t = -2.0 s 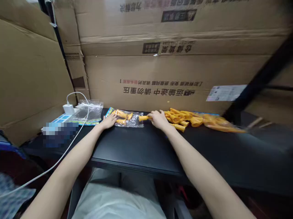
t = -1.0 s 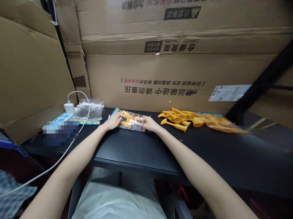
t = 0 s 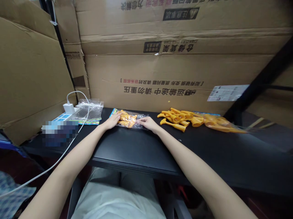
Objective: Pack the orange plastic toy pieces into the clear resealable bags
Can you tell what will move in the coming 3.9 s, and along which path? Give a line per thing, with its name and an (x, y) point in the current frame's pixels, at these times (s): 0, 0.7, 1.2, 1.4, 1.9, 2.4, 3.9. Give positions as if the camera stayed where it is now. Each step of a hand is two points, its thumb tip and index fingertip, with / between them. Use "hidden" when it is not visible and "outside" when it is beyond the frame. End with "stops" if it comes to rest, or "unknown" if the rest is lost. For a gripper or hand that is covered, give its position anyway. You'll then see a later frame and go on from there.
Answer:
clear resealable bag with colorful header: (129, 120) (123, 117) (123, 117) (123, 117) (123, 117) (126, 118) (130, 121)
orange plastic toy horn: (174, 125) (178, 126) (178, 127) (173, 126) (153, 122) (138, 119) (133, 124)
right hand: (137, 121)/(135, 122) (159, 119)/(160, 118) (156, 120)/(161, 118) (150, 121)/(155, 120) (153, 124)/(155, 121) (146, 121)/(145, 120) (136, 122)/(135, 120)

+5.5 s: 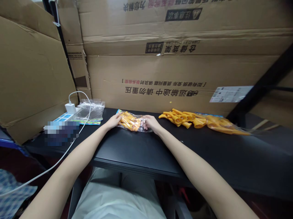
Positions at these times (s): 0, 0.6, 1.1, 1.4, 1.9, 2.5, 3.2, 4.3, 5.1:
clear resealable bag with colorful header: (132, 122) (128, 122) (131, 128) (131, 128) (128, 130) (127, 131) (128, 134) (128, 138) (201, 131)
left hand: (123, 116)/(124, 112) (119, 114)/(121, 116) (118, 113)/(119, 115) (121, 116)/(121, 114) (118, 116)/(116, 118) (119, 117)/(117, 116) (115, 119)/(117, 120) (121, 115)/(125, 118) (114, 115)/(117, 112)
right hand: (142, 117)/(141, 119) (146, 118)/(147, 119) (144, 118)/(146, 122) (143, 119)/(143, 119) (140, 120)/(141, 120) (138, 120)/(140, 119) (144, 123)/(142, 124) (136, 124)/(134, 126) unknown

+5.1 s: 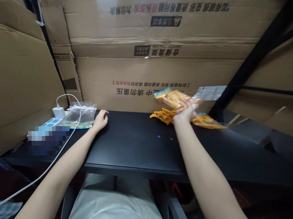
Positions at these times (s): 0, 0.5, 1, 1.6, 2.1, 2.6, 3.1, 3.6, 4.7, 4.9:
clear resealable bag with colorful header: (188, 128) (217, 123) (213, 120) (210, 119) stops
clear resealable bag with colorful header: (81, 115) (81, 115) (81, 115) (81, 115) (81, 115) (82, 115) (85, 114) (117, 112) (118, 116) (117, 117)
orange plastic toy horn: hidden hidden hidden hidden hidden (162, 111) (161, 111) (159, 111) (142, 120) (141, 120)
left hand: (106, 117)/(109, 114) (108, 118)/(110, 115) (108, 118)/(111, 115) (108, 118)/(111, 115) (107, 118)/(108, 115) (97, 122)/(97, 118) (95, 119)/(98, 115) (115, 123)/(122, 122) (114, 122)/(116, 121) (113, 122)/(114, 122)

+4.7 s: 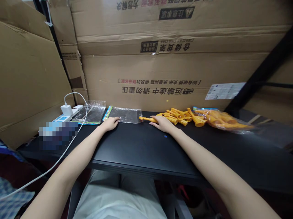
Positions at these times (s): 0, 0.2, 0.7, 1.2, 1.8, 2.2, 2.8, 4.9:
clear resealable bag with colorful header: (123, 115) (122, 116) (121, 115) (121, 117) (122, 117) (121, 117) (117, 117) (138, 122)
orange plastic toy horn: (148, 119) (147, 119) (145, 119) (143, 121) (144, 118) (142, 119) (139, 123) (130, 124)
left hand: (119, 121)/(121, 120) (118, 120)/(119, 121) (121, 118)/(118, 120) (120, 116)/(117, 118) (123, 118)/(120, 120) (123, 117)/(120, 119) (129, 122)/(128, 123) (124, 118)/(126, 118)
right hand: (150, 123)/(150, 117) (150, 122)/(149, 118) (147, 119)/(145, 119) (147, 122)/(145, 115) (150, 120)/(149, 118) (148, 121)/(147, 118) (145, 126)/(143, 123) (137, 125)/(133, 124)

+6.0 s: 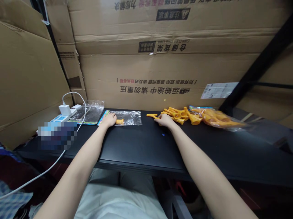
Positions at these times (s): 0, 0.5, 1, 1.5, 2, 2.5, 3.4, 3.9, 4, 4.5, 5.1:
clear resealable bag with colorful header: (122, 118) (123, 120) (128, 122) (131, 124) (130, 124) (119, 117) (120, 118) (120, 118) (120, 119) (126, 122) (126, 122)
orange plastic toy horn: (154, 116) (139, 120) (134, 121) (133, 119) (131, 118) (127, 119) stops
orange plastic toy horn: hidden (173, 118) (173, 118) (173, 118) (173, 118) (173, 118) (151, 120) (148, 117) (149, 112) (141, 120) (136, 118)
left hand: (115, 116)/(116, 114) (119, 117)/(119, 115) (124, 118)/(124, 116) (128, 121)/(128, 117) (128, 120)/(128, 117) (115, 115)/(114, 113) (116, 116)/(116, 113) (117, 115)/(117, 113) (117, 115)/(118, 113) (123, 118)/(123, 116) (125, 120)/(121, 113)
right hand: (155, 120)/(157, 121) (140, 122)/(140, 120) (141, 126)/(143, 124) (134, 122)/(137, 121) (135, 121)/(134, 117) (163, 116)/(165, 113) (149, 123)/(150, 124) (154, 121)/(154, 121) (154, 118)/(154, 118) (147, 123)/(147, 123) (144, 121)/(143, 121)

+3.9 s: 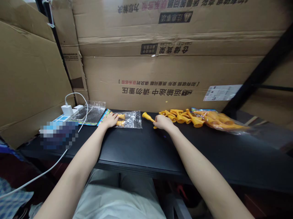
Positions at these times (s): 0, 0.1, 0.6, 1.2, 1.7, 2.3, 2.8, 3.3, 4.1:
clear resealable bag with colorful header: (121, 119) (121, 119) (127, 123) (127, 123) (128, 123) (131, 125) stops
orange plastic toy horn: (150, 119) (150, 113) (142, 121) (137, 119) (133, 119) stops
left hand: (118, 116)/(119, 114) (118, 116)/(119, 114) (124, 119)/(125, 117) (127, 121)/(122, 114) (127, 121)/(123, 114) (128, 123)/(124, 113) (127, 122)/(121, 110) (116, 117)/(117, 114) (121, 122)/(118, 121)
right hand: (155, 123)/(156, 123) (155, 119)/(155, 120) (148, 124)/(148, 124) (145, 122)/(144, 122) (141, 123)/(142, 122) (141, 120)/(144, 119) (138, 123)/(137, 118) (139, 122)/(141, 121) (134, 124)/(135, 121)

